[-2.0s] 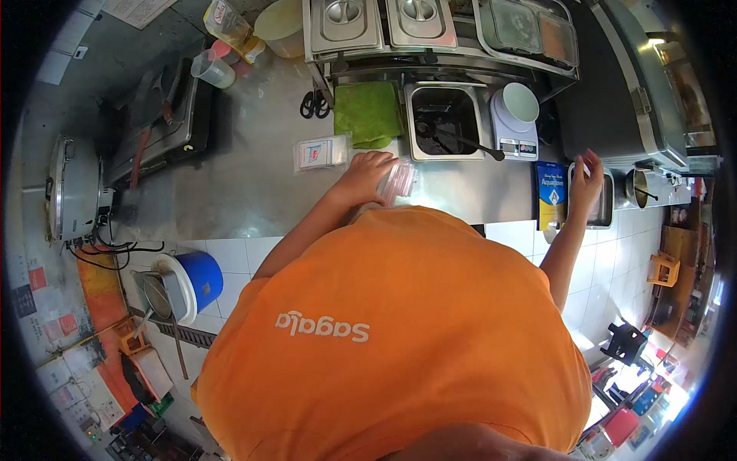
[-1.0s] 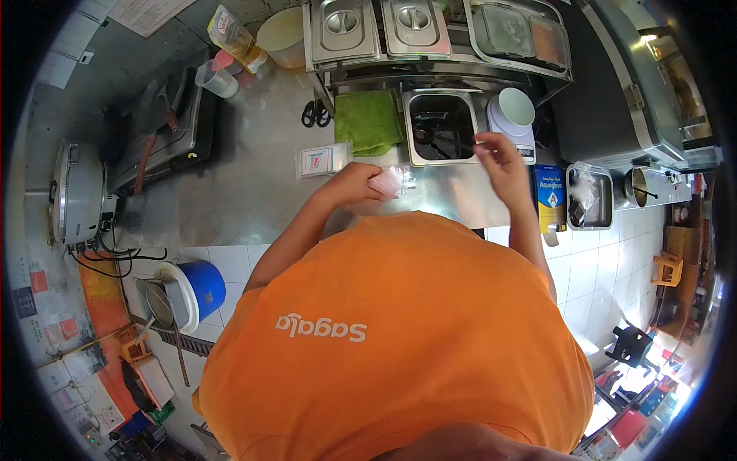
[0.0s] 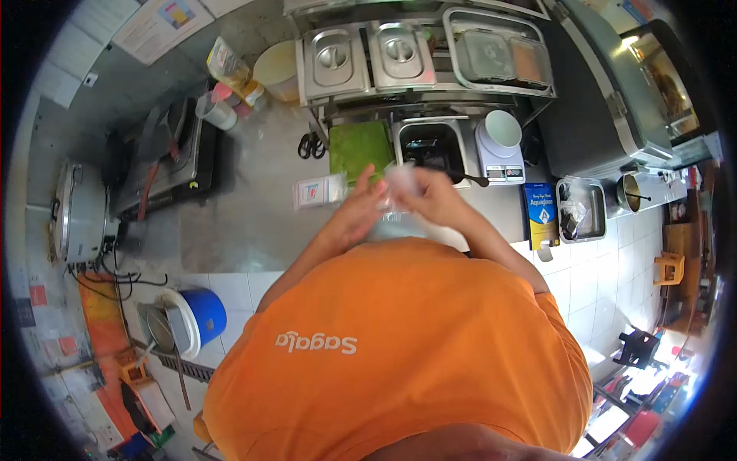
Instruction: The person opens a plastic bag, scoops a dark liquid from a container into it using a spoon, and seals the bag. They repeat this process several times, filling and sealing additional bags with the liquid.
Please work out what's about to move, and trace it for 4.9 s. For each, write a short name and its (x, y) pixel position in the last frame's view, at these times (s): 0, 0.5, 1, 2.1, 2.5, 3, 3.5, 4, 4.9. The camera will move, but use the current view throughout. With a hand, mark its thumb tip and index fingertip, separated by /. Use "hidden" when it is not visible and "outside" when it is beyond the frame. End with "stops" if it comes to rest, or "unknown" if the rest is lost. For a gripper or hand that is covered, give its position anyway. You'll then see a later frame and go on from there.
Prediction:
bundle of small clear plastic bags: (398, 182) (390, 185) (365, 177) (401, 187) (398, 194) (387, 192) (359, 184) (358, 173) (392, 149)
black ladle spoon: (458, 175) (458, 175) (458, 175) (458, 175) (458, 175) (439, 156) (433, 158) (440, 175) (458, 145)
small clear zip bag: hidden hidden (448, 174) (414, 189) (413, 190) (406, 177) (374, 173) (377, 168) (411, 143)
left hand: (376, 179)/(380, 170) (399, 187)/(407, 185) (377, 167)/(376, 166) (411, 187)/(403, 183) (414, 198)/(399, 193) (412, 204)/(398, 191) (388, 193)/(362, 186) (391, 190)/(365, 178) (420, 163)/(410, 140)
right hand: (399, 196)/(397, 184) (410, 199)/(413, 165) (464, 174)/(464, 173) (419, 185)/(428, 186) (420, 189)/(420, 180) (436, 157)/(437, 144) (447, 155)/(444, 154) (456, 176)/(451, 170) (476, 163)/(474, 156)

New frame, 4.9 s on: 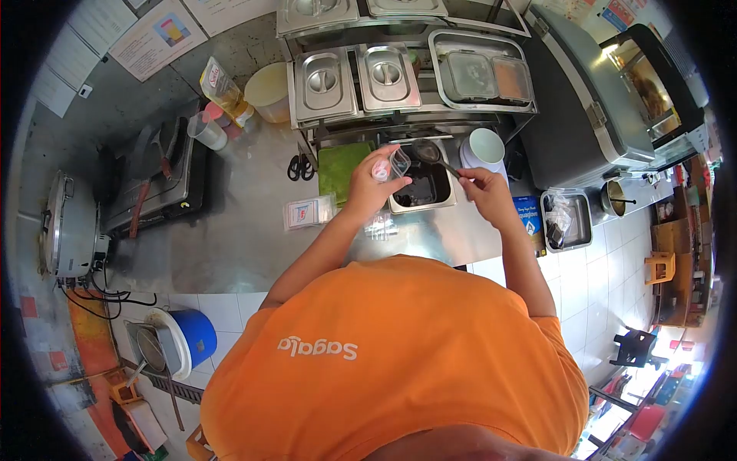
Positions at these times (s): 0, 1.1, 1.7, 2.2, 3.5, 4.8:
bundle of small clear plastic bags: (380, 171) (388, 165) (388, 183) (374, 186) (373, 186) (373, 208)
black ladle spoon: (443, 164) (436, 161) hidden hidden (460, 195) (460, 195)
small clear zip bag: (398, 164) (407, 162) (415, 199) (403, 209) (526, 205) hidden
left hand: (407, 183)/(398, 161) (416, 177)/(396, 172) (415, 206)/(406, 193) (402, 194)/(392, 197) (380, 174)/(381, 171) (387, 207)/(380, 203)
right hand: (461, 181)/(459, 174) (461, 179)/(458, 169) (431, 199)/(427, 186) (412, 204)/(420, 193) (538, 210)/(541, 207) (442, 216)/(438, 216)

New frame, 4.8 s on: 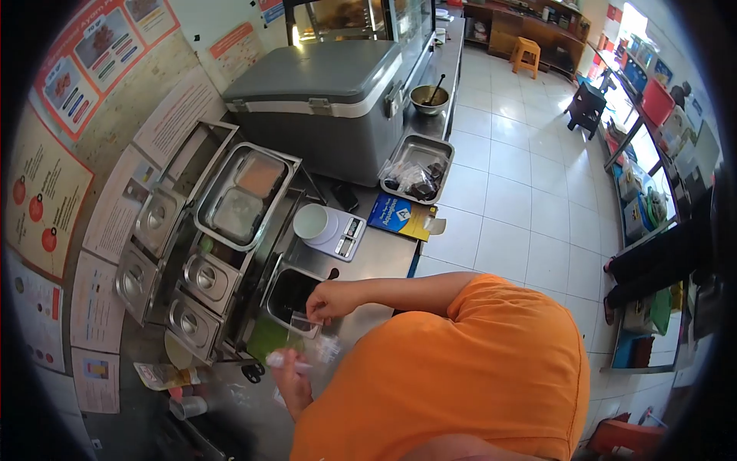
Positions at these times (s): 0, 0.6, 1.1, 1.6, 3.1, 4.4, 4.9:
bundle of small clear plastic bags: (286, 362) (295, 349) (295, 348) (306, 355) (270, 377) (267, 334) (270, 331)
black ladle spoon: (322, 285) (322, 285) (322, 285) (322, 285) (315, 305) (272, 292) (278, 300)
small clear zip bag: (303, 333) (310, 344) (304, 337) (294, 334) (267, 358) (269, 317) (275, 316)
left hand: (291, 352)/(286, 354) (306, 337)/(308, 340) (300, 341)/(299, 346) (317, 344)/(299, 355) (283, 363)/(273, 375) (279, 320)/(277, 332) (282, 318)/(266, 313)
right hand: (317, 320)/(318, 321) (314, 344)/(321, 340) (311, 325)/(313, 318) (313, 336)/(298, 327) (321, 293)/(320, 291) (284, 292)/(281, 286) (289, 297)/(284, 295)

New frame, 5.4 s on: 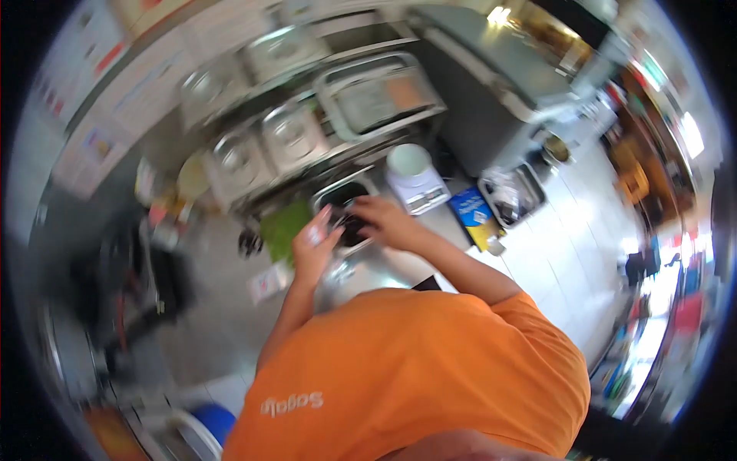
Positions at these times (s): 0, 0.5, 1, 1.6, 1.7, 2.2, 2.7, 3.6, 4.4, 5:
bundle of small clear plastic bags: (316, 235) (315, 251) (309, 251) (307, 248) (311, 249) (319, 258) (336, 258) (332, 254) (340, 267) (314, 273)
black ladle spoon: (370, 213) (383, 223) (383, 223) (383, 223) (383, 223) (383, 223) (383, 223) (383, 223) (383, 223) (366, 214)
small clear zip bag: (343, 224) (351, 254) (358, 253) (500, 166) (527, 166) hidden hidden hidden hidden hidden
small clear zip bag: hidden hidden hidden hidden hidden hidden hidden (354, 259) (355, 261) (325, 257)
left hand: (339, 231)/(327, 208) (344, 250)/(326, 254) (342, 246)/(325, 252) (312, 239)/(304, 238) (310, 239)/(306, 235) (310, 245)/(319, 237) (340, 250)/(347, 238) (354, 250)/(354, 251) (357, 262)/(344, 265) (335, 268)/(314, 271)
right hand: (364, 233)/(351, 211) (363, 255)/(365, 249) (366, 252)/(373, 238) (511, 178)/(513, 174) (531, 175)/(530, 173) (461, 205)/(468, 196) (348, 255)/(343, 244) (362, 258)/(367, 253) (360, 262)/(355, 253) (359, 207)/(361, 200)

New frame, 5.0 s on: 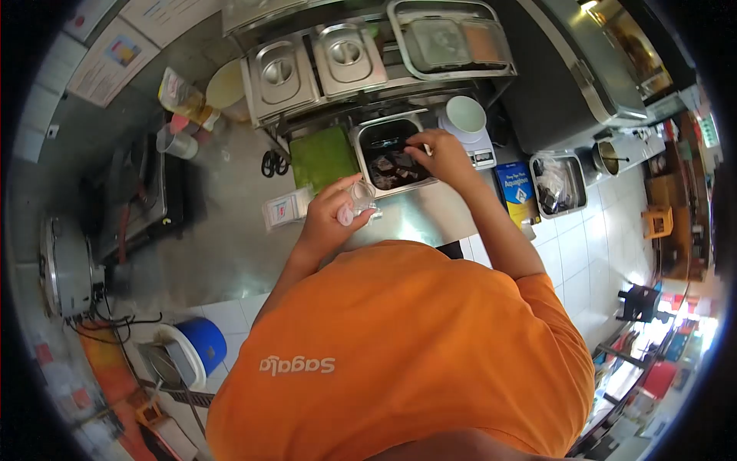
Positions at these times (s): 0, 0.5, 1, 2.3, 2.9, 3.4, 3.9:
bundle of small clear plastic bags: (346, 214) (322, 216) (325, 213) (360, 164) (362, 163) (359, 167) (363, 182)
black ladle spoon: (411, 159) (399, 158) (404, 173) (416, 136) (407, 142) (410, 161) (505, 201)
small clear zip bag: (362, 198) (337, 195) (342, 190) (378, 147) (380, 147) (375, 149) (396, 184)
left hand: (370, 214)/(346, 212) (346, 211)/(323, 212) (348, 207)/(326, 210) (388, 163)/(368, 165) (389, 161)/(371, 160) (385, 165)/(366, 169) (394, 179)/(382, 179)
right hand: (410, 152)/(413, 144) (412, 145)/(411, 145) (422, 174)/(416, 167) (441, 153)/(440, 141) (440, 157)/(439, 149) (427, 167)/(427, 159) (403, 186)/(406, 179)

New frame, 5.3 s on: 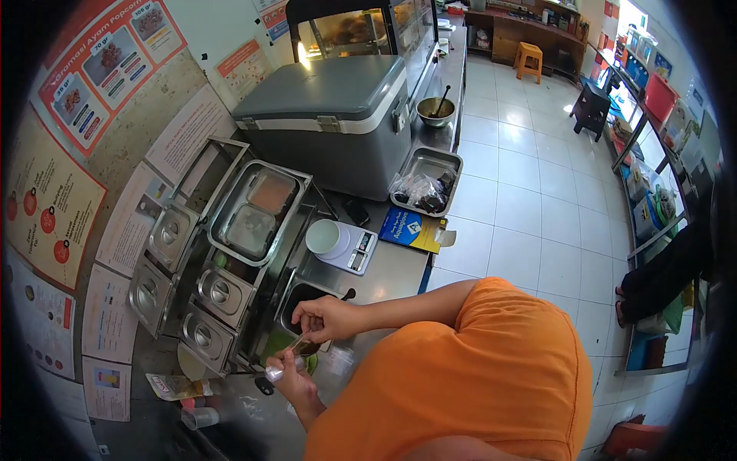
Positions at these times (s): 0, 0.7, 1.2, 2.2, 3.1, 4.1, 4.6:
bundle of small clear plastic bags: (282, 369) (270, 374) (278, 373) (312, 364) (306, 367) (317, 370) (307, 379)
black ladle spoon: (342, 300) (342, 300) (342, 300) (342, 300) (342, 300) (342, 300) (296, 330)
small clear zip bag: (305, 346) (347, 278) (418, 190) hidden hidden hidden hidden
small clear zip bag: hidden hidden hidden hidden (319, 353) (318, 354) (301, 359)
left hand: (288, 353)/(281, 364) (255, 368)/(257, 359) (263, 370)/(263, 359) (302, 355)/(305, 343) (316, 352)/(318, 351) (327, 354)/(315, 366) (319, 365)/(307, 378)
right hand: (310, 338)/(298, 323) (348, 268)/(336, 260) (426, 192)/(424, 188) (314, 352)/(310, 348) (321, 353)/(322, 346) (330, 354)/(322, 347) (303, 325)/(300, 318)

